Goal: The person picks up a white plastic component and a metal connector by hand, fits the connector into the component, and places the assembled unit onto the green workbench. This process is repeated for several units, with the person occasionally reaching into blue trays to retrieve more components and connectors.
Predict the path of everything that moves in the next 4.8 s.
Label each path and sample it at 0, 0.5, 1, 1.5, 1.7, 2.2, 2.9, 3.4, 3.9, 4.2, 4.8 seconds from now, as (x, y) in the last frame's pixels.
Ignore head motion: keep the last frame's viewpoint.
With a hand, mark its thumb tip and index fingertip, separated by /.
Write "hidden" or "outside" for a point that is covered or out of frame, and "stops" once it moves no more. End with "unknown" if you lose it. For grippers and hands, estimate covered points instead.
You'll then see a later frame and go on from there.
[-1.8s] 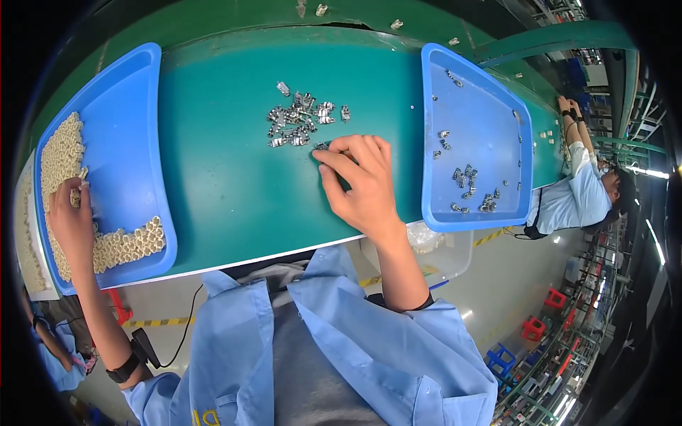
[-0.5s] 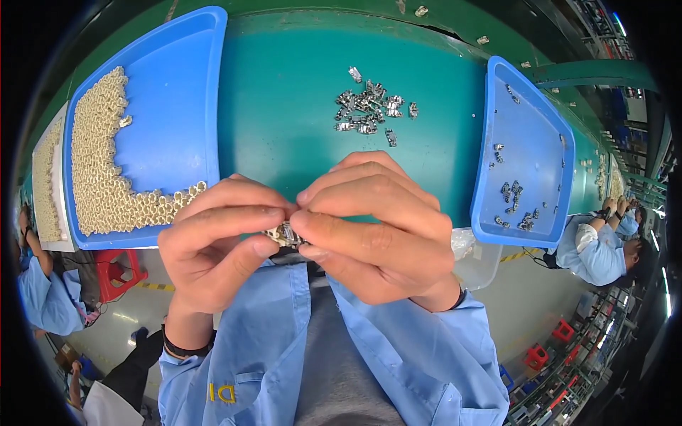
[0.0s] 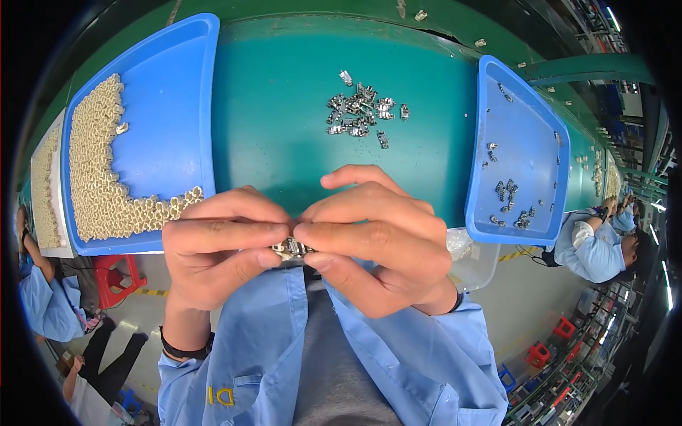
white plastic component: (281, 249) (286, 253) (288, 257) (293, 251) (295, 251) (307, 204) outside outside outside stops
white plastic component: (121, 128) (121, 128) (121, 128) (121, 128) (121, 128) (121, 128) (121, 128) (121, 128) (121, 128) (112, 139) (254, 190)
metal connector: (383, 140) (383, 140) (383, 140) (383, 140) (383, 140) (383, 140) (387, 139) (389, 139) (390, 150) (390, 156) (375, 183)
left hand: (278, 261)/(285, 231) (282, 264)/(290, 236) (282, 267)/(292, 238) (283, 267)/(290, 234) (283, 269)/(292, 232) (278, 215)/(281, 181) (356, 10)/(344, 1) (370, 4)/outside (223, 36)/(237, 18) (116, 143)/(120, 126) (244, 191)/(246, 170)
right hand: (308, 254)/(300, 234) (312, 257)/(310, 241) (313, 261)/(318, 244) (321, 249)/(318, 228) (319, 245)/(318, 229) (300, 211)/(306, 179) (376, 166)/(380, 148) (385, 158)/(386, 143) (391, 159)/(391, 151) (397, 157)/(393, 151) (380, 192)/(379, 174)

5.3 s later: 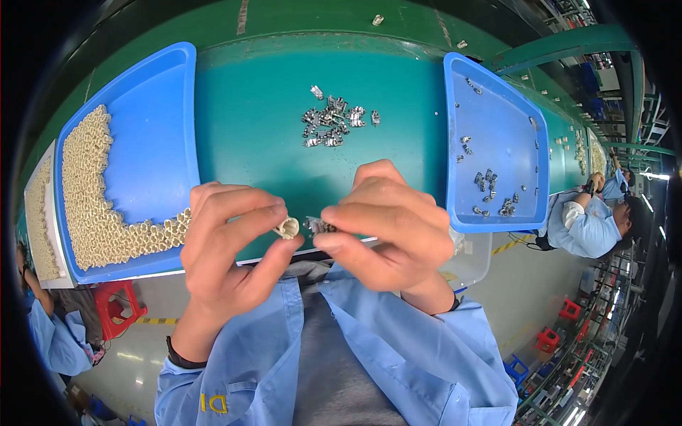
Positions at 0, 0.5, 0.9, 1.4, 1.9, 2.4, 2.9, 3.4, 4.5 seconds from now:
white plastic component: (288, 227) (291, 239) (311, 129) (332, 52) (345, 15) (436, 27) stops
metal connector: (319, 226) (303, 237) hidden hidden hidden hidden hidden hidden hidden
white plastic component: hidden hidden hidden hidden hidden hidden (107, 141) (155, 142) (293, 230)
metal connector: (375, 117) (375, 117) (375, 117) hidden hidden hidden (371, 147) (361, 150) (317, 222)
left hand: (294, 236)/(279, 210) (303, 244)/(291, 221) (322, 171)/(315, 145) (339, 15)/(334, 12) (349, 24)/(337, 17) (119, 95)/(130, 79) (109, 145)/(104, 137) (159, 153)/(152, 139) (287, 244)/(297, 210)
right hand: (316, 232)/(326, 207) (289, 259)/(306, 228) (367, 173)/(369, 149) (383, 147)/(384, 127) (395, 147)/(396, 139) (386, 147)/(388, 141) (381, 151)/(376, 141) (371, 160)/(369, 149) (313, 237)/(313, 230)

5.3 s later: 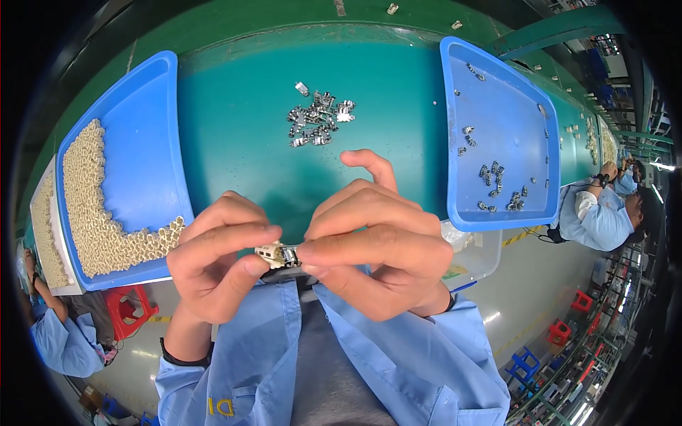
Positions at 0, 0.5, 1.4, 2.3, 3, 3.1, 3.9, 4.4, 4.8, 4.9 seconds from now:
white plastic component: (270, 255) (271, 254) (312, 47) (358, 2) stops
white plastic component: hidden hidden hidden hidden hidden hidden (138, 187) (239, 247) (249, 252) (250, 252)
metal connector: hidden hidden hidden hidden hidden hidden (334, 143) (270, 249) (262, 253) (262, 253)
left hand: (269, 265)/(275, 230) (270, 269)/(275, 231) (306, 59)/(306, 46) (342, 17)/(335, 6) (101, 188)/(93, 181) (102, 175)/(94, 171) (155, 189)/(142, 173) (270, 240)/(235, 222) (265, 240)/(241, 231) (266, 240)/(241, 232)
right hand: (308, 259)/(302, 258) (304, 260)/(302, 258) (336, 152)/(337, 125) (343, 148)/(347, 136) (354, 139)/(354, 131) (357, 137)/(357, 130) (345, 149)/(338, 135) (286, 246)/(278, 240) (282, 255)/(267, 255) (282, 254)/(268, 254)

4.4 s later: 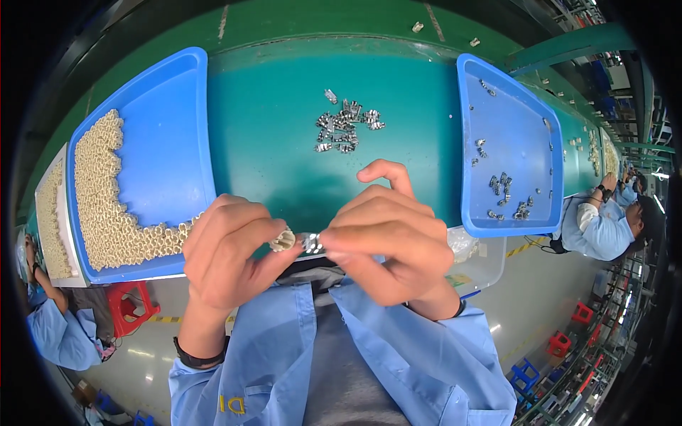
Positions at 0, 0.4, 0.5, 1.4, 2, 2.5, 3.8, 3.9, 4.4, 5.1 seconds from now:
white plastic component: (282, 241) (289, 247) (290, 247) (299, 194) (402, 2) (429, 25) stops
white plastic component: hidden hidden hidden hidden hidden hidden (107, 181) (108, 178) (237, 200) (300, 244)
metal connector: hidden hidden hidden hidden hidden hidden (351, 169) (351, 169) (339, 191) (316, 248)
left hand: (304, 237)/(275, 218) (298, 237)/(281, 227) (299, 238)/(281, 227) (303, 201)/(286, 182) (381, 25)/(373, 19) (391, 25)/(381, 7) (116, 170)/(108, 168) (115, 170)/(108, 167) (239, 209)/(235, 183) (296, 254)/(296, 230)
right hand: (326, 242)/(324, 234) (320, 250)/(312, 249) (321, 250)/(313, 248) (327, 203)/(324, 178) (349, 164)/(356, 150) (347, 174)/(357, 167) (352, 175)/(350, 165) (353, 175)/(351, 164) (348, 194)/(344, 180) (328, 259)/(329, 246)

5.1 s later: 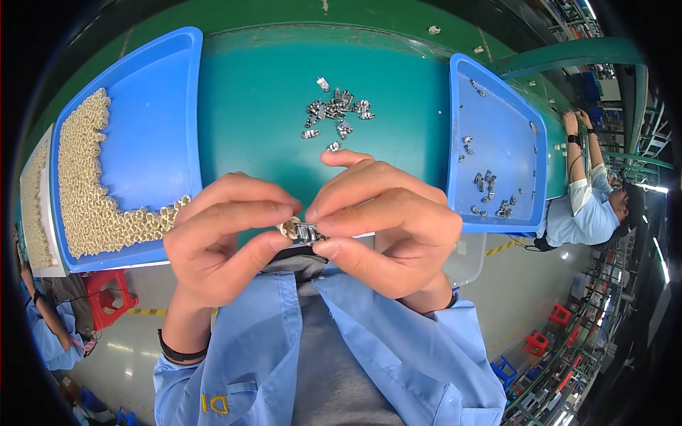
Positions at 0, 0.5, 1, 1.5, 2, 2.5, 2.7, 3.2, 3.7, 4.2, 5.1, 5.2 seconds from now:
white plastic component: (289, 229) (291, 238) (290, 223) (340, 43) (391, 19) (424, 27) stops
white plastic component: hidden hidden hidden hidden hidden hidden hidden hidden (108, 126) (113, 122) (242, 263) (249, 269)
metal connector: hidden hidden hidden hidden hidden hidden hidden (345, 144) (345, 139) (342, 142) (278, 279) (279, 291)
left hand: (284, 239)/(286, 213) (288, 247)/(293, 224) (289, 238)/(294, 211) (330, 57)/(334, 41) (386, 26)/(384, 16) (331, 24)/(330, 5) (126, 74)/(129, 61) (103, 143)/(98, 139) (105, 131)/(104, 123) (108, 131)/(114, 119) (252, 264)/(237, 278) (260, 267)/(245, 288)
right hand: (319, 244)/(322, 229) (320, 250)/(325, 233) (312, 232)/(305, 216) (348, 152)/(350, 129) (342, 153)/(348, 145) (359, 146)/(364, 146) (364, 143)/(363, 139) (366, 149)/(365, 140) (352, 150)/(346, 133) (350, 151)/(345, 143) (299, 276)/(297, 282) (297, 294)/(297, 304)

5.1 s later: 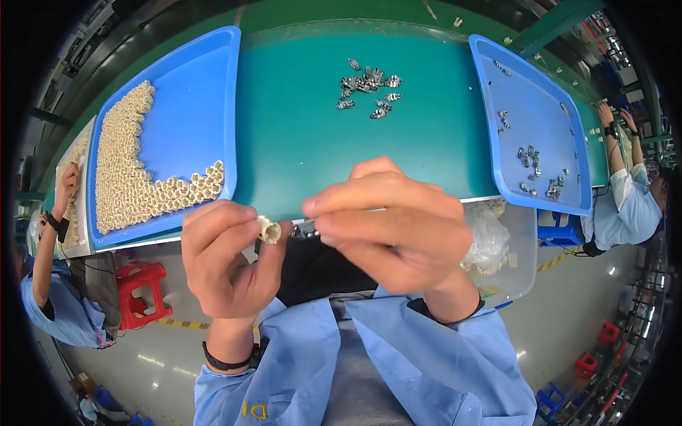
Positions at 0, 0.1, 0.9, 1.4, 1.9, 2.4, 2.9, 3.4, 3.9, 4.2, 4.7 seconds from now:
white plastic component: (270, 230) (277, 238) (286, 248) (292, 252) (297, 227) (418, 7) (444, 22) (461, 21) stops
metal connector: (304, 229) (304, 242) (318, 258) (317, 261) hidden hidden hidden hidden hidden hidden hidden
white plastic component: hidden hidden hidden hidden hidden hidden hidden hidden hidden (144, 111) (193, 146)
metal connector: hidden hidden hidden hidden hidden hidden hidden hidden (382, 123) (385, 123) (368, 130)
left hand: (278, 221)/(255, 217) (287, 226)/(262, 228) (303, 233)/(276, 238) (308, 242)/(288, 248) (309, 219)/(296, 212) (412, 14)/(402, 6) (436, 24)/(432, 15) (241, 10)/(244, 1) (144, 118)/(139, 113) (151, 112)/(146, 110) (188, 148)/(186, 142)
right hand: (329, 224)/(322, 215) (325, 246)/(319, 240) (322, 267)/(333, 251) (312, 276)/(332, 254) (321, 235)/(332, 203) (377, 143)/(374, 124) (382, 144)/(384, 133) (397, 135)/(389, 125) (393, 129)/(395, 122) (392, 128)/(395, 121) (379, 140)/(383, 130)

